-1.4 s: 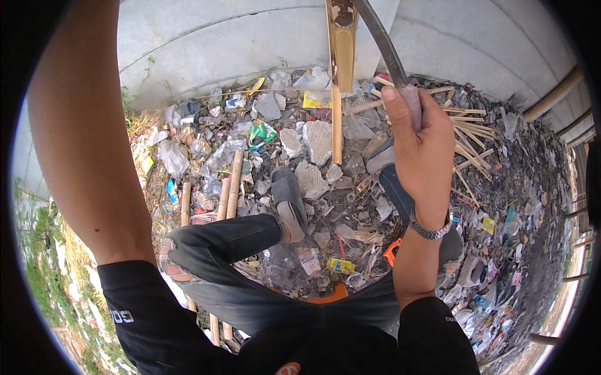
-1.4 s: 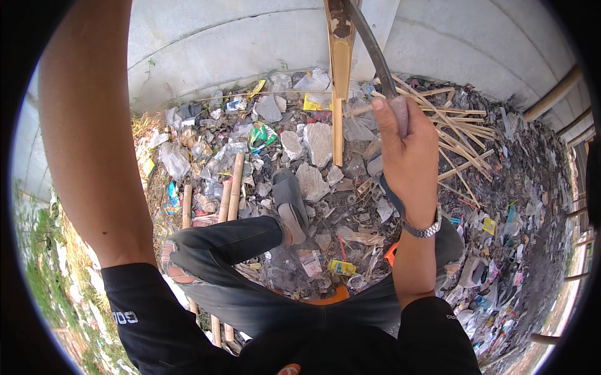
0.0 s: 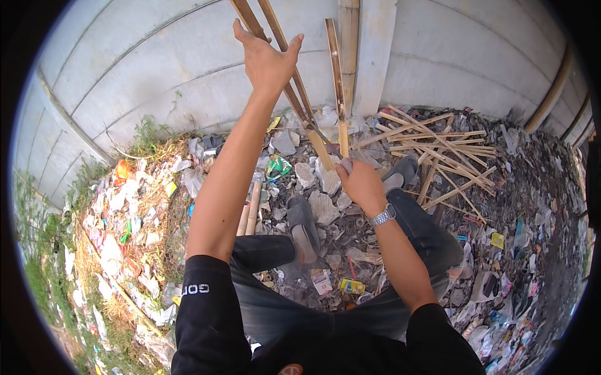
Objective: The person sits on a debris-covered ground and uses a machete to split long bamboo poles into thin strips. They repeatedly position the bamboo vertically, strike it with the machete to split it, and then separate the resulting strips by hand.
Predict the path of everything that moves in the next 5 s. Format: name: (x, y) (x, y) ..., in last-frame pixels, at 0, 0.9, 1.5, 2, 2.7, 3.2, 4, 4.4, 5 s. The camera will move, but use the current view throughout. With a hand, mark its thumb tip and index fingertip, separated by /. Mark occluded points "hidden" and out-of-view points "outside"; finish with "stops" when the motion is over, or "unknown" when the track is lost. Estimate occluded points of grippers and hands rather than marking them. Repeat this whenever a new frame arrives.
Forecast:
machete: (326, 142) (302, 172) (311, 183) (303, 183) (373, 187) (354, 222) (350, 215) (349, 210) (339, 222)
narrow split bamboo slat: (289, 86) (272, 109) (257, 106) (219, 119) (187, 109) (444, 83) hidden hidden hidden
wide bamboo slat: (339, 94) (339, 94) (339, 94) (339, 94) (339, 94) (339, 94) (335, 109) (307, 93) (322, 171)
left hand: (303, 42)/(242, 25) (262, 71)/(247, 73) (249, 78)/(239, 74) (177, 84)/(175, 81) (68, 115)/(73, 119) (430, 130)/(406, 117) (348, 148)/(329, 139) (307, 119)/(298, 108) (270, 214)/(276, 196)
right hand: (337, 169)/(345, 172) (304, 192)/(316, 200) (328, 206)/(323, 225) (324, 209)/(321, 227) (380, 227)/(387, 233) (360, 240)/(371, 242) (369, 242)/(377, 245) (368, 238)/(377, 241) (358, 246)/(368, 248)

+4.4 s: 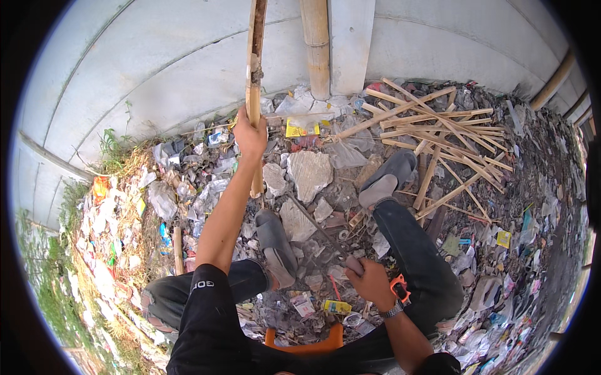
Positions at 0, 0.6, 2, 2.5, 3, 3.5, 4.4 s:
machete: (324, 234) (312, 248) (405, 53) (332, 94) outside hidden (240, 74)
wide bamboo slat: (254, 84) (291, 179) (325, 122) (256, 119) (271, 151) (277, 154) (295, 158)
left hand: (261, 118)/(247, 105) (240, 232)/(243, 210) (299, 237)/(291, 220) (258, 113)/(233, 62) (284, 139)/(261, 123) (293, 142)/(263, 131) (293, 151)/(263, 121)
right hand: (348, 270)/(360, 270) (337, 278)/(350, 276) (322, 160)/(344, 160) (290, 206)/(311, 199) (320, 348)/(459, 124) (259, 345)/(328, 113) (286, 222)/(305, 123)

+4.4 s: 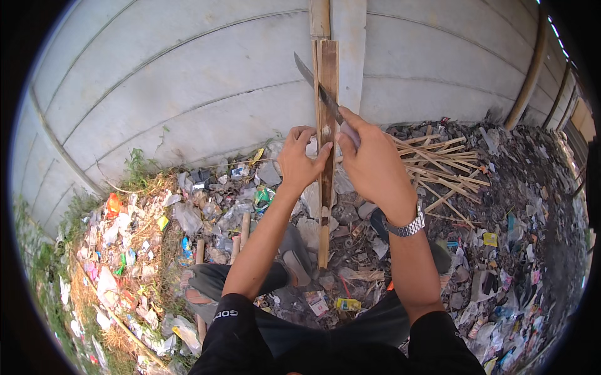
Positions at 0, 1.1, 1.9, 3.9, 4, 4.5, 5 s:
machete: (329, 101) (331, 107) (311, 178) (294, 164) (302, 193) (308, 213) (310, 219)
wide bamboo slat: (327, 150) (336, 91) (286, 110) hidden (273, 118) (277, 127) (280, 113)
left hand: (326, 146)/(311, 132) outside (273, 79)/(275, 83) unknown
right hand: (340, 141)/(342, 118) (331, 144)/(345, 151) (312, 202)/(316, 202) (295, 179)/(302, 192) (306, 207)/(315, 219) (313, 223)/(314, 238) (315, 234)/(322, 249)

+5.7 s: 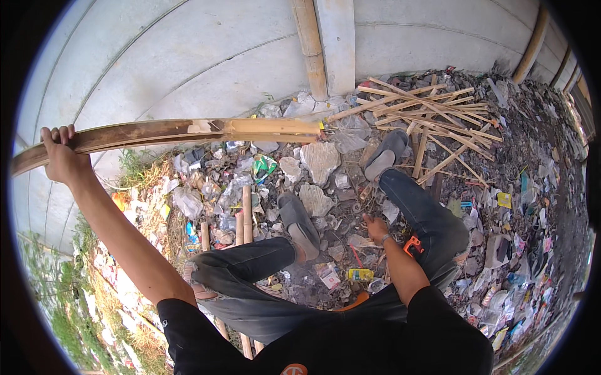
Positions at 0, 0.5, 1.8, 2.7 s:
machete: (359, 199) (331, 178) (344, 183) (337, 201)
left hand: (53, 124)/(58, 127) (65, 196)/(76, 194) (220, 297)/(215, 296) (274, 308)/(261, 305)
right hand: (363, 216)/(368, 227) (340, 201)/(343, 216) (337, 213)/(341, 217) (347, 226)/(348, 238)

